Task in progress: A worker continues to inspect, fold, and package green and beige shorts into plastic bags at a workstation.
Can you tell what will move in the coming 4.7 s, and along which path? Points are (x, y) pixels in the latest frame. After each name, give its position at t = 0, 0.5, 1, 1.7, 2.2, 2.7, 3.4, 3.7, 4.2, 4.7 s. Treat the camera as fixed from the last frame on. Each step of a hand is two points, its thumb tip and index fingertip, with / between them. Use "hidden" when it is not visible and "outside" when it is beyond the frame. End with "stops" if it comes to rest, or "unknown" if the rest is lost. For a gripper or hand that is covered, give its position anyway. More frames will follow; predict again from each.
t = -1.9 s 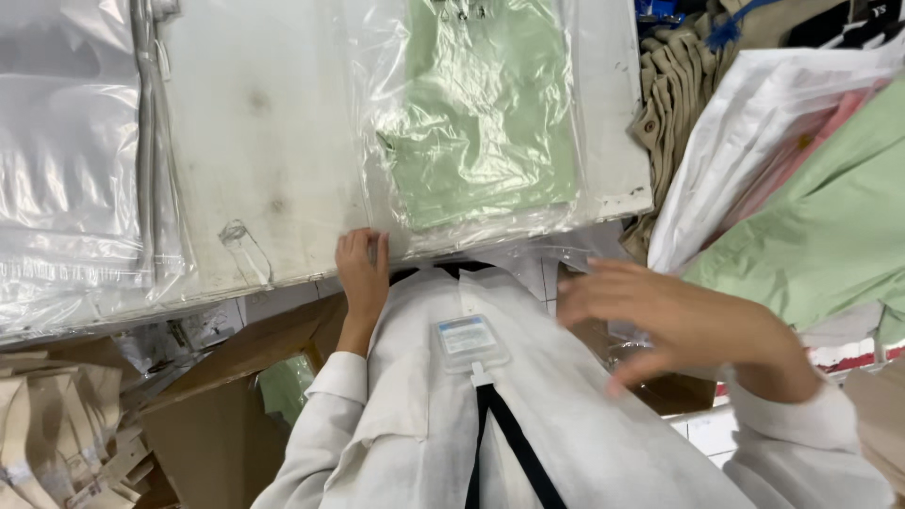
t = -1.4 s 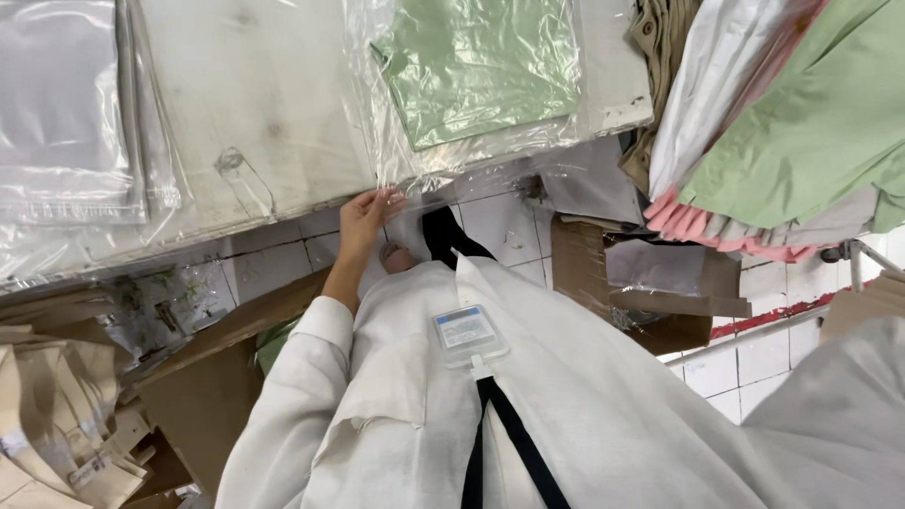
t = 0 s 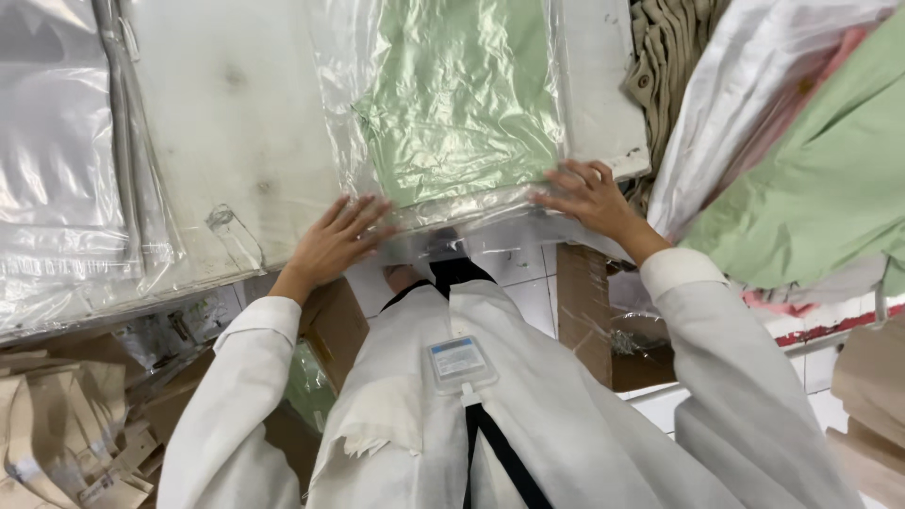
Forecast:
green shorts packed in clear bag: (460, 92) (458, 79) (449, 28) (405, 119) (267, 429) (278, 415) (282, 379) stops
light green shorts: (820, 177) (820, 177) (820, 177) (820, 177) (820, 177) (820, 177) (891, 135) outside (476, 102) (452, 119)
left hand: (378, 256)/(403, 233) (356, 171)/(352, 203) (365, 179)/(351, 176) (313, 218)/(297, 223) outside (267, 442)/(230, 453) (392, 204)/(404, 186) (396, 187)/(416, 173) (368, 151)/(372, 117) (395, 129)/(378, 90)
right hand: (552, 213)/(536, 198) (570, 127)/(580, 157) (460, 189)/(468, 124) (510, 60)/(519, 74) (293, 394)/(301, 379) (418, 257)/(411, 243) outside outside (426, 81)/(432, 39) (457, 11)/outside

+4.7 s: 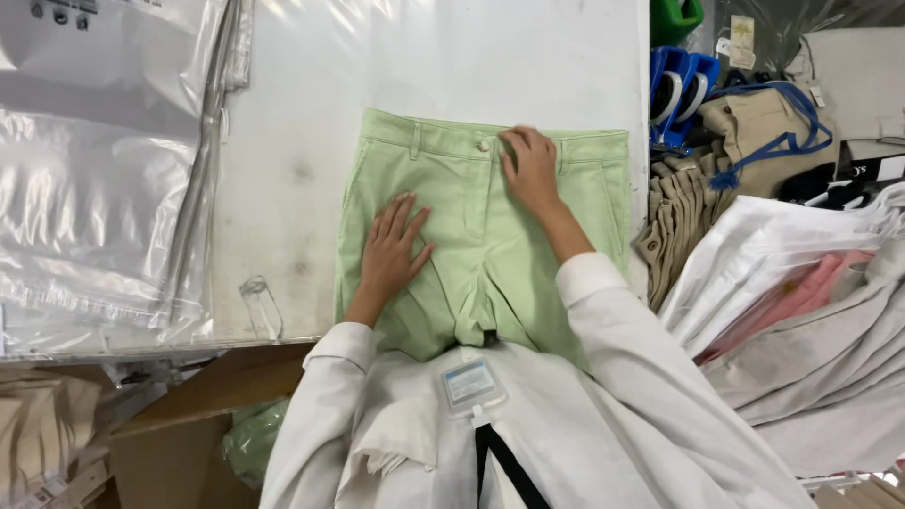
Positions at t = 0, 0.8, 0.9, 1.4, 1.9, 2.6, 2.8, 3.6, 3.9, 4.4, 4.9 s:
light green shorts: (481, 233) (474, 225) (476, 217) (481, 225) (482, 222) (516, 237) (492, 319) (435, 475) (432, 421) (544, 443) (534, 465)
left hand: (436, 251)/(429, 218) (465, 189)/(477, 210) (455, 175)/(468, 195) (456, 150)/(471, 171) (458, 149)/(471, 170) (383, 139)/(359, 157) (217, 305)/(237, 256) (112, 438)/(114, 481) outside outside (444, 499)/(436, 473)
right hand: (506, 166)/(501, 148) (479, 137)/(475, 131) (482, 149)/(476, 142) (494, 160)/(494, 158) (492, 167)/(499, 165) (720, 198)/(741, 199) (766, 350)/(792, 333) (741, 477)/(747, 487) outside outside outside/(633, 485)

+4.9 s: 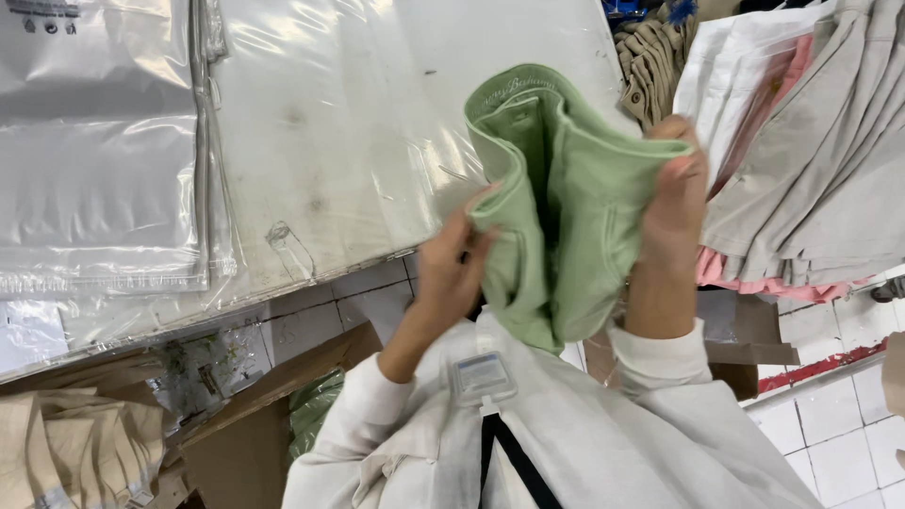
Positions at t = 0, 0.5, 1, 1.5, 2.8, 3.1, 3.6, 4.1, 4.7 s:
light green shorts: (566, 205) (458, 145) (458, 123) (441, 123) (447, 132) (447, 137) (460, 138) (465, 162) (405, 279)
left hand: (492, 235)/(478, 210) (433, 94)/(429, 39) (476, 95)/(472, 102) (487, 105)/(487, 109) (334, 58)/(324, 66) (328, 70)/(319, 68) (320, 70)/(317, 76) (409, 172)/(404, 172) (397, 466)/(428, 368)
right hand: (679, 172)/(653, 164) (565, 14)/(576, 1) outside (454, 130)/(434, 117) (476, 48)/(471, 17) outside (549, 38)/(560, 50) (453, 179)/(468, 190) (413, 414)/(435, 357)

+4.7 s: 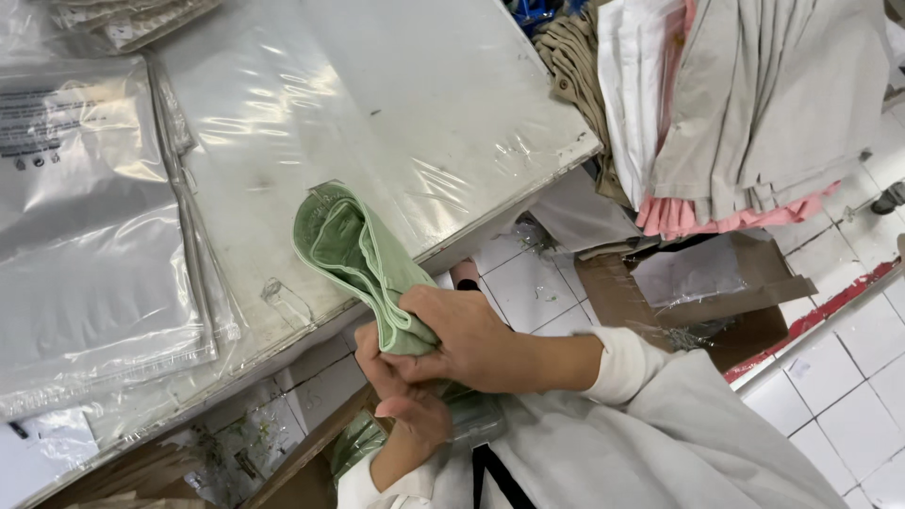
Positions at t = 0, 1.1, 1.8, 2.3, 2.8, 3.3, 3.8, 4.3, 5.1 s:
light green shorts: (371, 269) (314, 183) (389, 84) (405, 28) (334, 4) outside (327, 88) (336, 120) (312, 125)
right hand: (403, 382)/(412, 328) (437, 179)/(430, 181) (504, 119)/(498, 141) (555, 60)/(552, 78) (522, 93)/(527, 116) (478, 196)/(469, 183) (451, 88)/(459, 84) (443, 130)/(461, 131) (371, 237)/(352, 238)

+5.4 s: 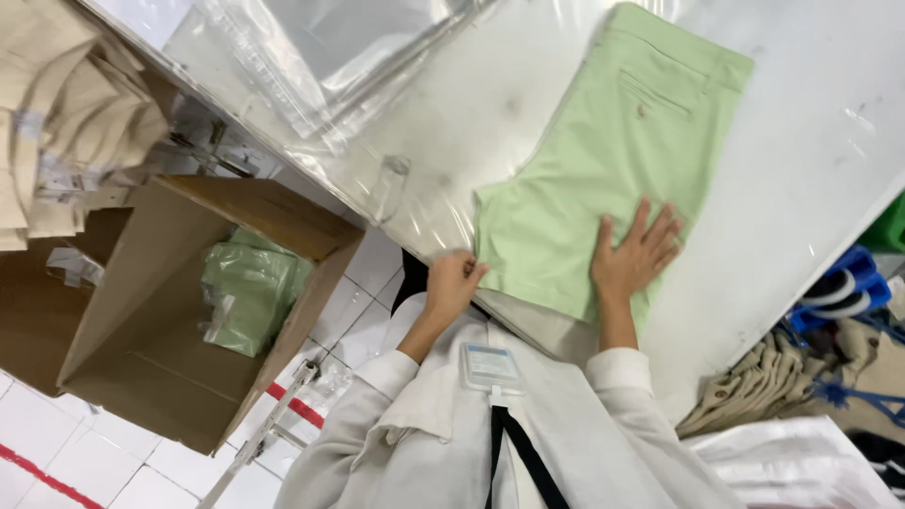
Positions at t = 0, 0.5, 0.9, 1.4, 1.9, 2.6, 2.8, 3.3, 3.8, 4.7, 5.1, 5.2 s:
light green shorts: (615, 177) (617, 130) (617, 130) (617, 130) (617, 130) (719, 226) (707, 254) (648, 194) (741, 149) (719, 229) (722, 179) (714, 201)
clear plastic bag: (339, 49) outside outside (569, 60) outside outside outside (863, 32) (878, 40) (733, 196) (767, 171) (747, 192)
left hand: (487, 274)/(477, 273) (322, 121)/(287, 75) (276, 50)/(285, 26) (442, 24)/(458, 10) (745, 73)/(853, 22) outside (695, 92)/(795, 57) (624, 91)/(675, 66) (626, 103)/(678, 85) (528, 266)/(548, 229) (545, 266)/(584, 233) (535, 282)/(576, 250)
right hand: (601, 229)/(643, 210) (282, 62)/(305, 21) outside (767, 127)/(726, 100) (664, 192)/(661, 168) (723, 202)/(760, 222) (710, 208)/(727, 202) (805, 122)/(821, 127) outside (760, 182)/(808, 187) (749, 197)/(805, 185) (744, 264)/(804, 267)

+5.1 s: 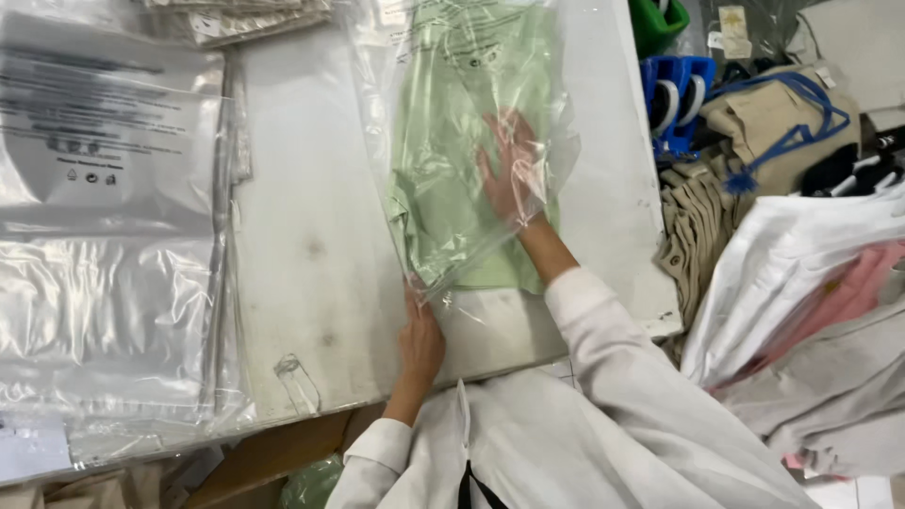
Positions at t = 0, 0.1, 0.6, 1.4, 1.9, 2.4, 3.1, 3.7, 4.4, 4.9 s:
light green shorts: (474, 148) (481, 169) (516, 204) (529, 215) (528, 216) (516, 203) (512, 233) stops
clear plastic bag: (474, 134) (480, 158) (503, 213) (507, 241) (505, 240) (524, 239) (530, 258) (531, 283) (522, 302) (525, 279)
left hand: (426, 333)/(421, 288) (434, 348)/(430, 304) (452, 373)/(432, 353) (465, 364)/(449, 362) (464, 370)/(457, 383) (457, 368)/(475, 342) (483, 350)/(448, 332) (466, 399)/(467, 398) (419, 406)/(393, 376) (461, 390)/(473, 375)
right hand: (488, 155)/(506, 117) (532, 203)/(567, 167) (529, 250)/(547, 217) (458, 336)/(462, 325) (425, 306)/(425, 295) (509, 295)/(518, 260) (610, 303)/(638, 274) (467, 413)/(466, 398) outside (637, 351)/(623, 340)

